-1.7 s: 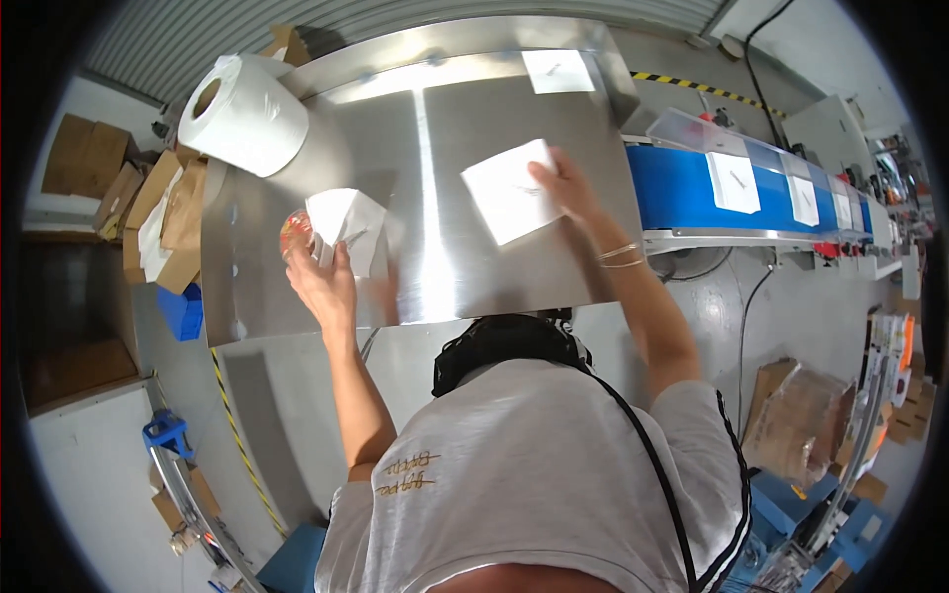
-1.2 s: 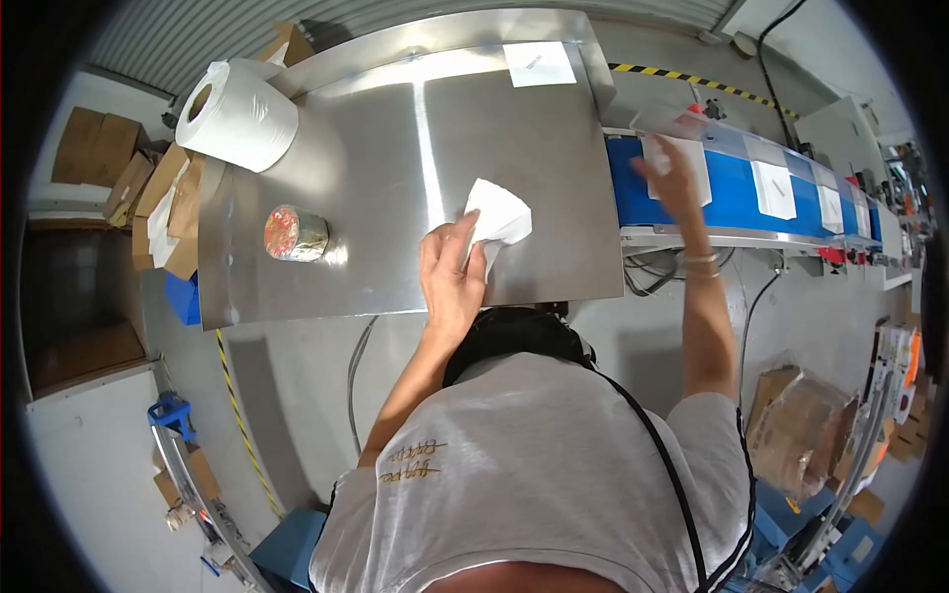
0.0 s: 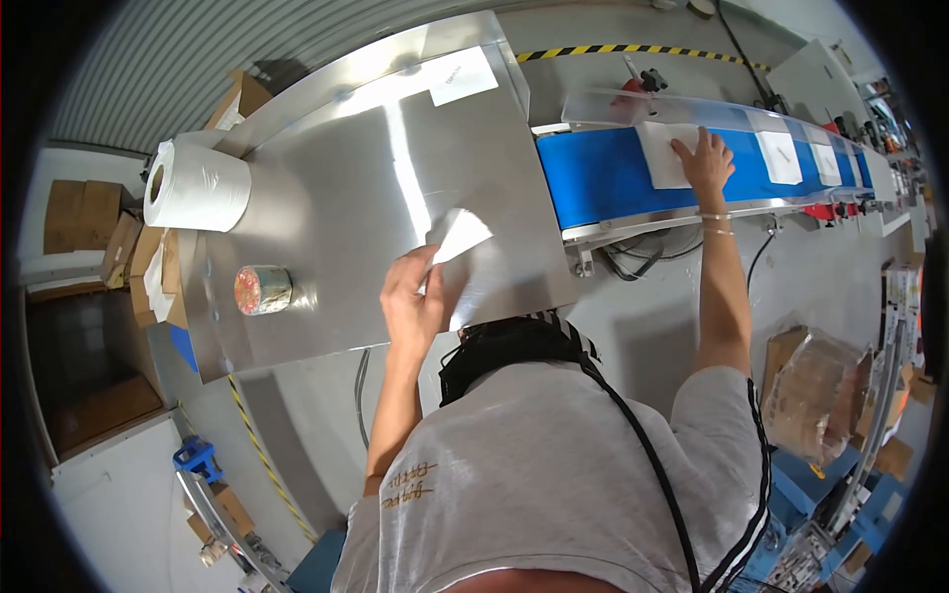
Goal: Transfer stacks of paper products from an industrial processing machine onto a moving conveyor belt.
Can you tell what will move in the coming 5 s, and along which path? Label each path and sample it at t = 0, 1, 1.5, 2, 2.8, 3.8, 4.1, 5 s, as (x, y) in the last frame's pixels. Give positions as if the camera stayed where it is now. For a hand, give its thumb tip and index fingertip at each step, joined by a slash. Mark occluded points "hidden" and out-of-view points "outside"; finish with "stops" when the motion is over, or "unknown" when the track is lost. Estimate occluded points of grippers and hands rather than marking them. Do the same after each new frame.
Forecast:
white napkin pack: (670, 154) (813, 179) (813, 179) hidden hidden hidden hidden hidden
white napkin pack: (457, 237) (758, 181) (777, 226) hidden hidden hidden hidden hidden
left hand: (435, 267)/(434, 250) (524, 239)/(520, 208) (581, 317)/(592, 303) (602, 465)/(616, 458) (618, 566)/(637, 560) outside outside outside
right hand: (665, 139)/(686, 124) (668, 171)/(696, 162) (599, 351)/(616, 350) (562, 512)/(574, 508) (579, 591)/(588, 587) outside outside outside

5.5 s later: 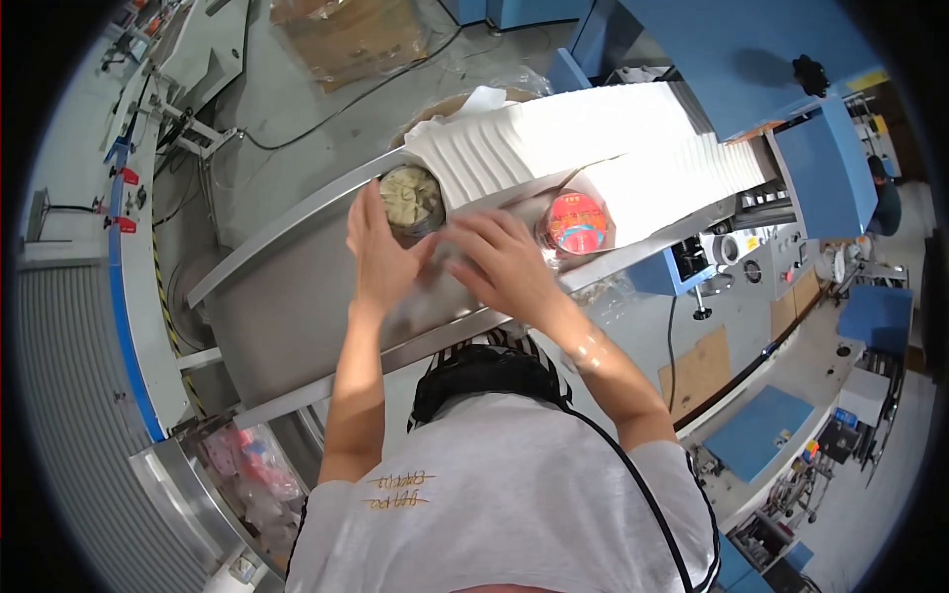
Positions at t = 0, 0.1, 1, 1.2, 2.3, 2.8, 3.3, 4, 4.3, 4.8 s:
long row of white napkins: (534, 141) (534, 141) (534, 141) (534, 141) (535, 145) (535, 145) (525, 144) (368, 230) (394, 217) (402, 209)
can with crumpled gold top: (409, 202) (407, 199) (435, 299) (441, 293) stops
left hand: (426, 235)/(374, 181) (424, 225)/(382, 169) (412, 285)/(404, 251) (404, 152)/(423, 166) (448, 161)/(417, 158) (456, 160)/(419, 158) (452, 152)/(425, 152) (280, 252)/(294, 245) (316, 236)/(319, 219) (305, 241)/(307, 226)
right hand: (454, 271)/(448, 238) (422, 232)/(417, 200) (414, 221)/(416, 186) (435, 225)/(431, 190) (647, 92)/(648, 91) (638, 98)/(640, 102) (608, 98)/(623, 108) (425, 178)/(457, 174) (491, 169)/(528, 171) (423, 309)/(448, 237)

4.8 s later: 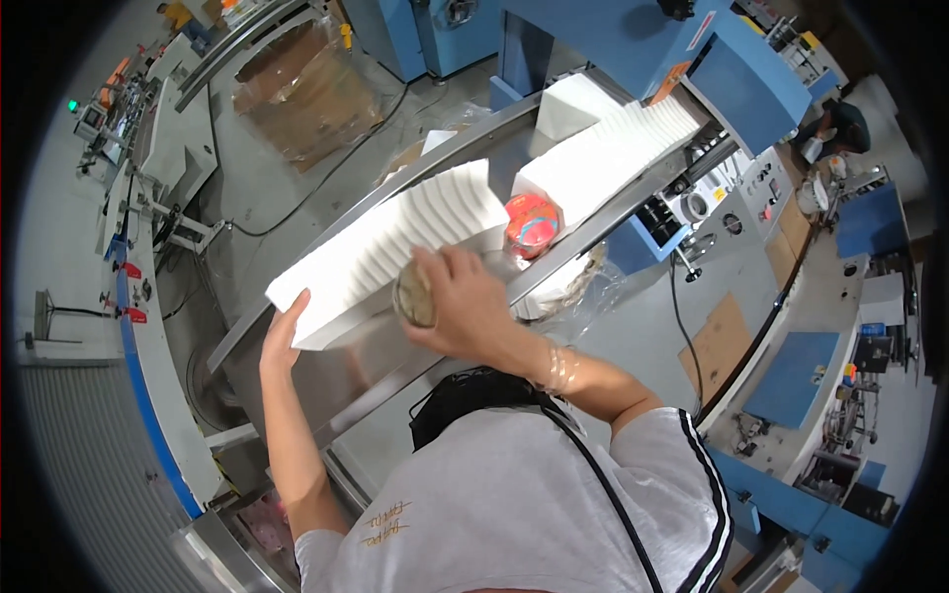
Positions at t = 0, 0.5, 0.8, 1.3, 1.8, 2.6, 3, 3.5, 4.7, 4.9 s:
long row of white napkins: (385, 249) (377, 269) (379, 267) (357, 274) (348, 317) (325, 310) (220, 441) (238, 575) (232, 575) (226, 578)
can with crumpled gold top: (420, 294) (530, 125) (554, 136) (554, 136) (554, 136) (554, 136) hidden hidden hidden hidden
left hand: (305, 292)/(305, 283) (289, 313)/(291, 310) (288, 308)/(293, 308) (293, 304)/(294, 297) (285, 353)/(292, 340) (289, 354)/(295, 353) (216, 488)/(209, 466) outside/(261, 592) (213, 554)/(217, 579) (205, 528)/(199, 544)
right hand: (415, 318)/(420, 247) (517, 142)/(535, 110) (458, 190)/(493, 187) (412, 228)/(446, 216) (409, 255)/(427, 256) (389, 292)/(392, 252) (236, 379)/(227, 351) (214, 551)/(210, 540) (199, 535)/(209, 532) (197, 525)/(210, 526)

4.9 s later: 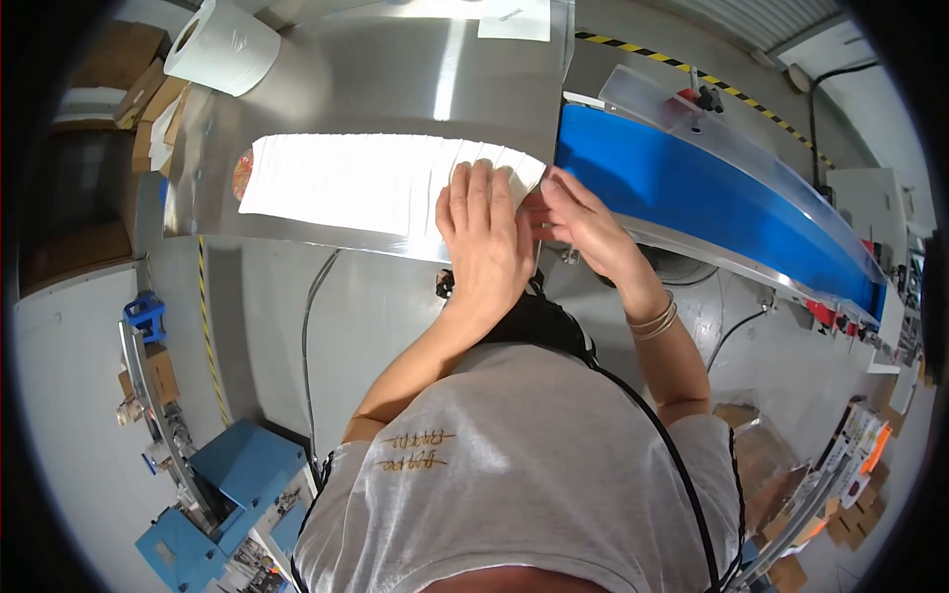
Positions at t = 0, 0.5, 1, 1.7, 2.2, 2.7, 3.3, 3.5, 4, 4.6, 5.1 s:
long row of white napkins: (385, 185) (386, 185) (387, 182) (374, 182) (370, 177) (365, 181) (361, 176) (358, 180) (351, 179) (342, 171) (341, 174)
white napkin pack: hidden (610, 175) (649, 176) (856, 271) (856, 271) (856, 271) hidden hidden hidden hidden hidden
white napkin pack: hidden hidden hidden (611, 183) (865, 275) (865, 275) (865, 275) (865, 275) (865, 275) (865, 275) hidden
white napkin pack: hidden hidden hidden hidden (586, 184) (685, 177) (855, 261) stops
white napkin pack: hidden hidden hidden hidden hidden hidden (630, 164) (686, 180) (762, 213) stops
white napkin pack: hidden hidden hidden hidden hidden hidden hidden hidden (570, 162) (832, 235) (832, 235)
white napkin pack: hidden hidden hidden hidden hidden hidden hidden hidden hidden (465, 177) (657, 158)
left hand: (525, 220)/(501, 168) (505, 219)/(518, 190) (495, 218)/(488, 182) (474, 215)/(467, 183) (475, 218)/(480, 189) (457, 213)/(462, 186) (442, 206)/(442, 178) (446, 207)/(448, 183) (429, 200)/(424, 171) (427, 201)/(421, 171) (413, 202)/(417, 176)
right hand: (546, 179)/(526, 179) (548, 203)/(542, 165) (659, 159)/(664, 168) (615, 157)/(625, 162) (522, 195)/(515, 161) (665, 164)/(695, 150) (649, 150)/(658, 164) (642, 161)/(667, 138) (602, 149)/(607, 157) (478, 184)/(473, 151) (620, 148)/(648, 125)

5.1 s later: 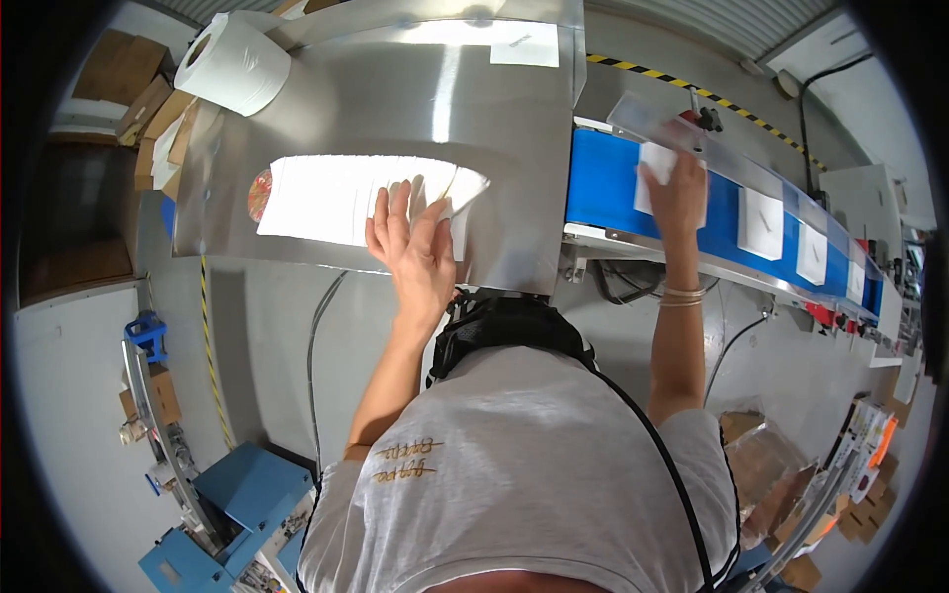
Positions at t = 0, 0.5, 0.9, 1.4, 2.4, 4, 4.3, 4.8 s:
long row of white napkins: (368, 200) (355, 196) (349, 192) (349, 195) (336, 192) (328, 188) (326, 193) (318, 191)
white napkin pack: (667, 181) (745, 212) (745, 212) (745, 212) (745, 212) hidden hidden hidden
white napkin pack: hidden (582, 177) (697, 192) (697, 192) (697, 192) hidden hidden hidden
white napkin pack: hidden hidden (436, 187) (638, 176) (850, 271) (850, 271) (850, 271) hidden
white napkin pack: hidden hidden hidden hidden (419, 192) (767, 217) stops
white napkin pack: hidden hidden hidden hidden hidden (334, 181) (433, 177) (805, 259)
left hand: (440, 229)/(444, 203) (420, 223)/(413, 197) (421, 224)/(429, 206) (405, 220)/(404, 196) (402, 223)/(408, 200) (387, 217)/(387, 199) (365, 210)/(352, 187) (365, 218)/(368, 199)
right hand: (633, 173)/(659, 149) (602, 164)/(610, 169) (490, 202)/(483, 159) (644, 164)/(668, 168) (464, 202)/(456, 162) (434, 203)/(422, 167) (510, 166)/(517, 160) (478, 183)/(479, 138)

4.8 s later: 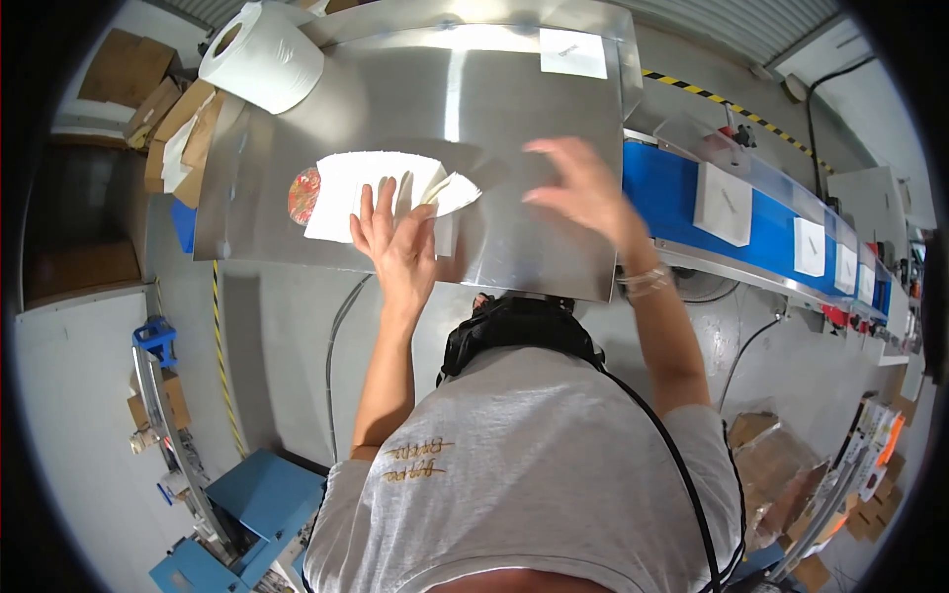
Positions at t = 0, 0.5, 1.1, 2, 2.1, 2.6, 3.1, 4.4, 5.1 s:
long row of white napkins: (374, 197) (378, 197) (370, 189) (364, 192) (367, 199) (359, 185) (370, 188) (365, 188) (348, 182)
white napkin pack: (455, 194) (636, 185) (805, 267) (805, 267) (805, 267) (805, 267) (805, 267) hidden hidden
white napkin pack: hidden hidden (449, 200) (741, 217) (741, 217) (741, 217) (741, 217) hidden hidden
white napkin pack: hidden hidden hidden (436, 203) (546, 185) (712, 204) (712, 204) hidden hidden
white napkin pack: hidden hidden hidden hidden hidden (347, 209) (631, 177) (840, 271) (840, 271)
white napkin pack: hidden hidden hidden hidden hidden hidden hidden (650, 189) (743, 218)
left hand: (424, 228)/(429, 208) (407, 218)/(405, 194) (407, 216)/(392, 188) (398, 213)/(379, 183) (379, 216)/(369, 192) (385, 215)/(389, 200) (372, 205)/(368, 182) (362, 206)/(356, 185) (372, 214)/(326, 177)
right hand: (537, 196)/(539, 151) (647, 174)/(659, 175) (467, 189)/(469, 174) (459, 194)/(460, 163) (567, 168)/(575, 163) (460, 199)/(454, 153) (644, 181)/(647, 159) (677, 182)/(680, 180) (418, 188)/(418, 158)

